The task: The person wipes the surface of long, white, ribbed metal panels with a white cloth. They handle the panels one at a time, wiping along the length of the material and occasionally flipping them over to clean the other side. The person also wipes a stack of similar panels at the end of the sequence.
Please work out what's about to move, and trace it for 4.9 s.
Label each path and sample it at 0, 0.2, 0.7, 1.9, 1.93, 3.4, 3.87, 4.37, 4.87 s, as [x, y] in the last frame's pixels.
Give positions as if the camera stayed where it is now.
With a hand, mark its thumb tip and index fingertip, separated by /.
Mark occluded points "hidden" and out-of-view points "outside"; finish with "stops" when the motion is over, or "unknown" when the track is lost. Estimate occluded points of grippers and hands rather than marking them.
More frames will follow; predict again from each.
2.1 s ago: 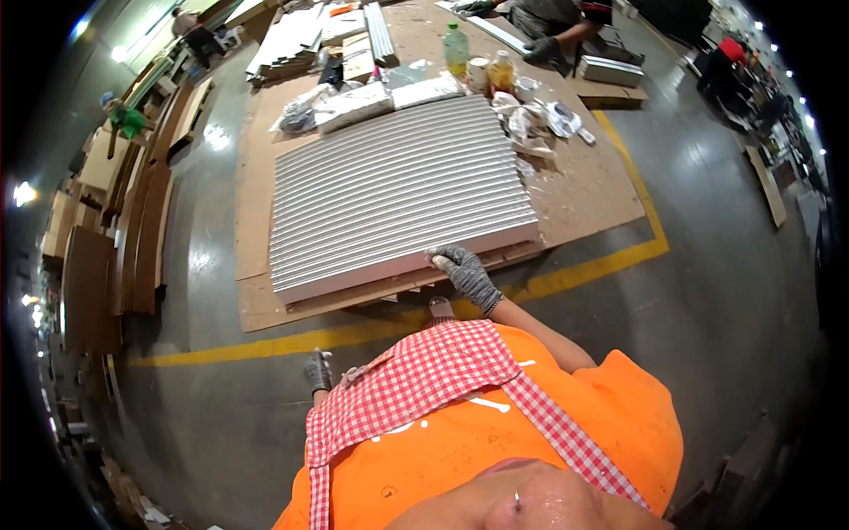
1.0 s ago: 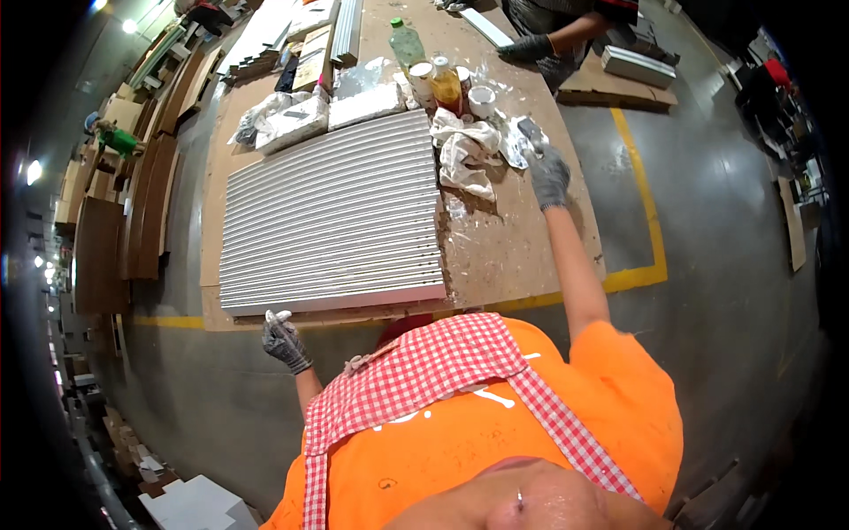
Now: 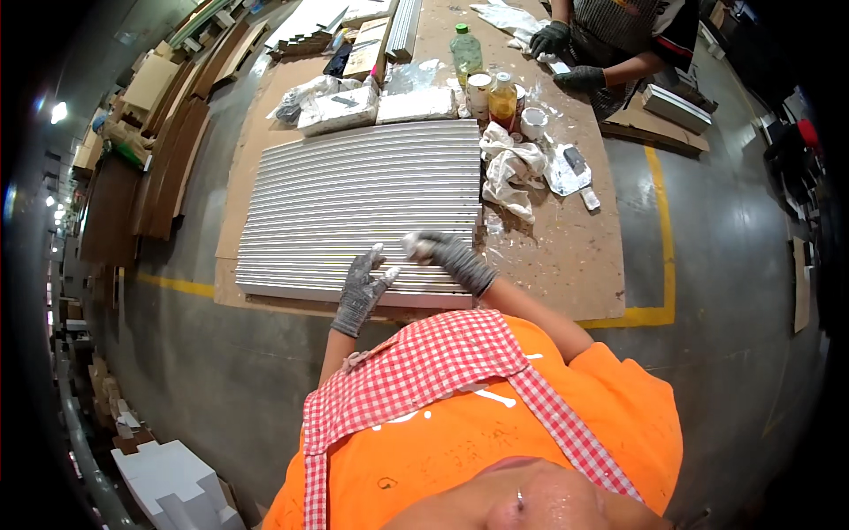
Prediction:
small white cloth wad: [413, 245] [395, 267] [351, 269] [353, 283] [354, 282] [351, 282] [361, 266] stops
left hand: [392, 272]/[384, 254] [402, 274]/[392, 249] [361, 274]/[344, 251] [362, 290]/[346, 273] [364, 290]/[345, 273] [357, 288]/[342, 270] [369, 273]/[353, 255] stops
right hand: [419, 245]/[410, 239] [400, 268]/[392, 265] [496, 158]/[496, 147] [544, 118]/[546, 114] [544, 117]/[546, 114] [567, 135]/[567, 129] [561, 116]/[557, 116] [575, 124]/[573, 120] [574, 126]/[571, 123]

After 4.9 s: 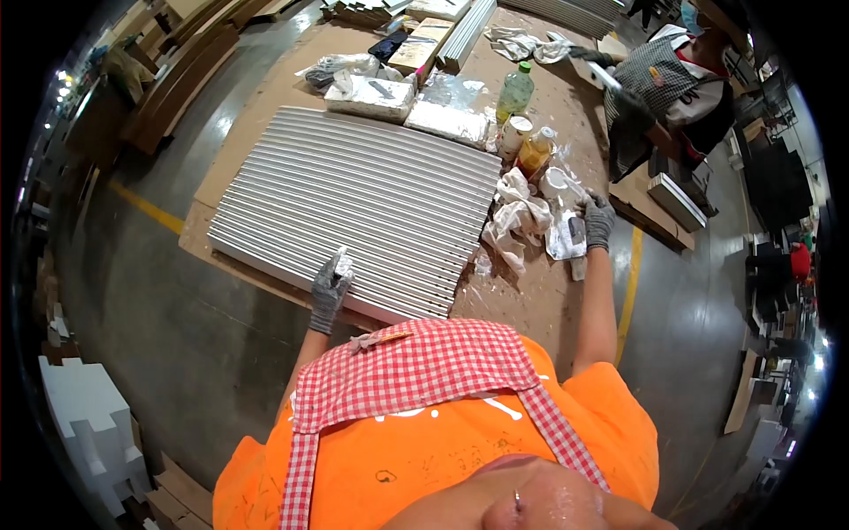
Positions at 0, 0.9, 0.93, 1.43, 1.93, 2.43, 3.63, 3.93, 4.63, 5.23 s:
small white cloth wad: [345, 265] [356, 263] [359, 264] [369, 270] [367, 292] [307, 327] [282, 341] [282, 338] [288, 310] [293, 301]
thin metal scraper blade: [581, 192] [494, 223] [490, 224] [407, 255] [384, 285] [310, 321] [287, 334] [282, 332] [298, 306] [294, 310]
left hand: [351, 275]/[342, 251] [361, 277]/[352, 254] [366, 277]/[355, 254] [381, 285]/[364, 261] [377, 309]/[359, 284] [308, 331]/[305, 318] [286, 354]/[280, 338] [284, 350]/[279, 334] [294, 321]/[290, 310] [296, 313]/[293, 299]
right hand: [586, 196]/[584, 192] [585, 213]/[578, 209] [586, 214]/[578, 210] [439, 263]/[430, 256] [413, 284]/[404, 278] [329, 326]/[324, 314] [294, 340]/[297, 341] [292, 342]/[296, 342] [311, 314]/[312, 307] [312, 320]/[308, 313]

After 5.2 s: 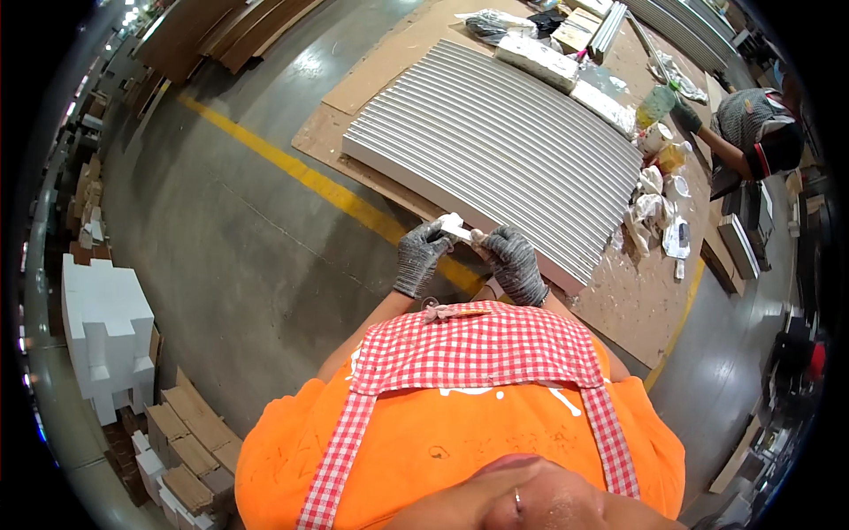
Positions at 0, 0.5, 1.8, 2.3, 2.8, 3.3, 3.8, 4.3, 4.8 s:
small white cloth wad: [451, 224] [450, 228] [462, 225] [450, 228] [456, 234] [464, 235] [460, 232] [461, 231] [476, 223]
thin metal scraper blade: [459, 232] [467, 229] [480, 236] [471, 240] [474, 233] [481, 228] [472, 243] [476, 235] [491, 217]
left hand: [453, 237]/[450, 223] [455, 240]/[447, 225] [459, 233]/[459, 226] [450, 239]/[448, 226] [456, 246]/[453, 234] [468, 249]/[463, 238] [461, 244]/[458, 232] [462, 242]/[460, 232] [479, 232]/[477, 223]
right hand: [477, 247]/[476, 238] [486, 231]/[481, 232] [486, 248]/[487, 248] [479, 251]/[479, 245] [490, 239]/[487, 244] [500, 239]/[496, 243] [479, 258]/[482, 254] [491, 237]/[485, 241] [505, 233]/[506, 230]

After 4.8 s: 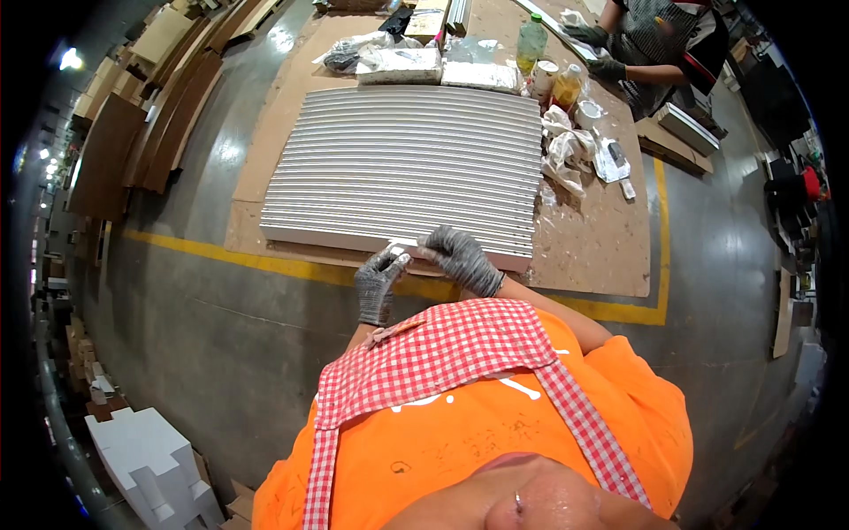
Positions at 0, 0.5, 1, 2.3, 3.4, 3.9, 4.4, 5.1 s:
small white cloth wad: [398, 252] [403, 218] [442, 192] [404, 233] [325, 244] [383, 167] [380, 118] [320, 92]
thin metal scraper blade: [405, 242] [421, 219] [501, 165] hidden hidden hidden hidden hidden
left hand: [404, 259]/[400, 251] [409, 230]/[406, 225] [446, 202]/[441, 193] [402, 239]/[398, 224] [319, 282]/[309, 267] [260, 224]/[259, 214] [240, 175]/[248, 188] unknown
right hand: [423, 251]/[424, 247] [432, 227]/[430, 224] [509, 167]/[506, 172] [428, 238]/[417, 230] [336, 241]/[325, 248] [392, 164]/[383, 168] [386, 120]/[385, 118] [315, 92]/[323, 90]

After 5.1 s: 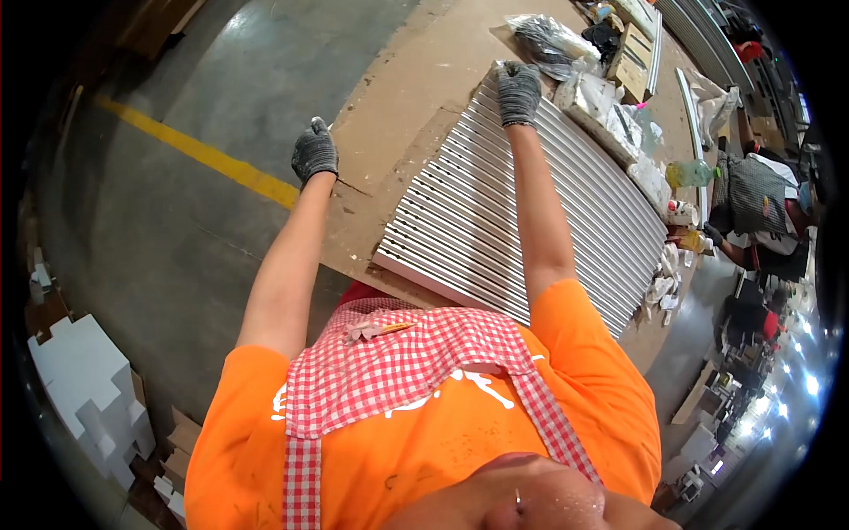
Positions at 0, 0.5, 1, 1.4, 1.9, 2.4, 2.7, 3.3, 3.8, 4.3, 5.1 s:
small white cloth wad: [501, 70] [559, 112] [641, 194] [638, 197] [646, 197] [648, 189] [628, 169] [564, 120] [524, 86] [601, 150] [666, 235]
right hand: [497, 66]/[504, 68] [559, 110]/[564, 112] [642, 199]/[642, 203] [642, 207]/[646, 204] [649, 194]/[647, 196] [653, 200]/[648, 186] [635, 185]/[634, 163] [569, 127]/[572, 116] [520, 85]/[524, 83] [599, 148]/[602, 148] [664, 232]/[669, 234]

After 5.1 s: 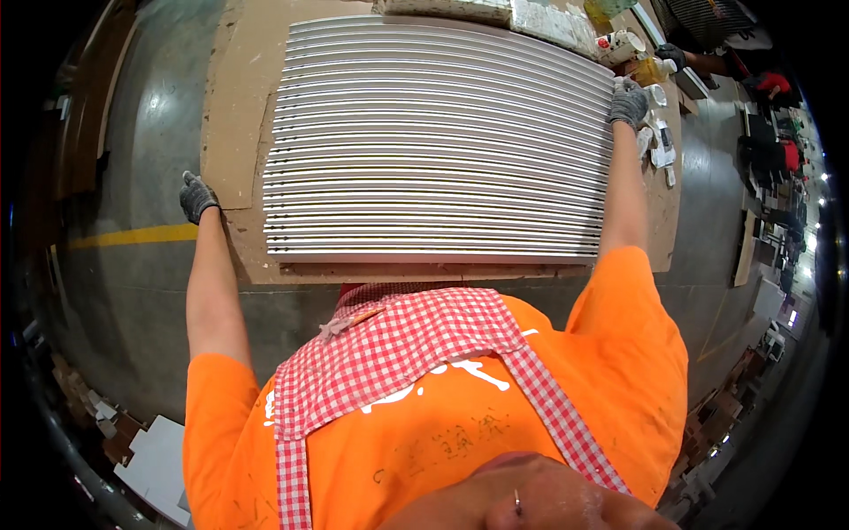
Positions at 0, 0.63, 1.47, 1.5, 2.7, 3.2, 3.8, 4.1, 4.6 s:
small white cloth wad: [621, 83] [553, 51] [296, 30] [296, 30] [614, 91] [631, 109] [548, 81] [444, 56] [286, 57]
right hand: [617, 80]/[625, 81] [540, 48]/[546, 53] [291, 36]/[296, 27] [288, 36]/[293, 27] [610, 86]/[614, 85] [629, 108]/[635, 109] [544, 78]/[552, 79] [436, 59]/[445, 55] [283, 61]/[281, 56]

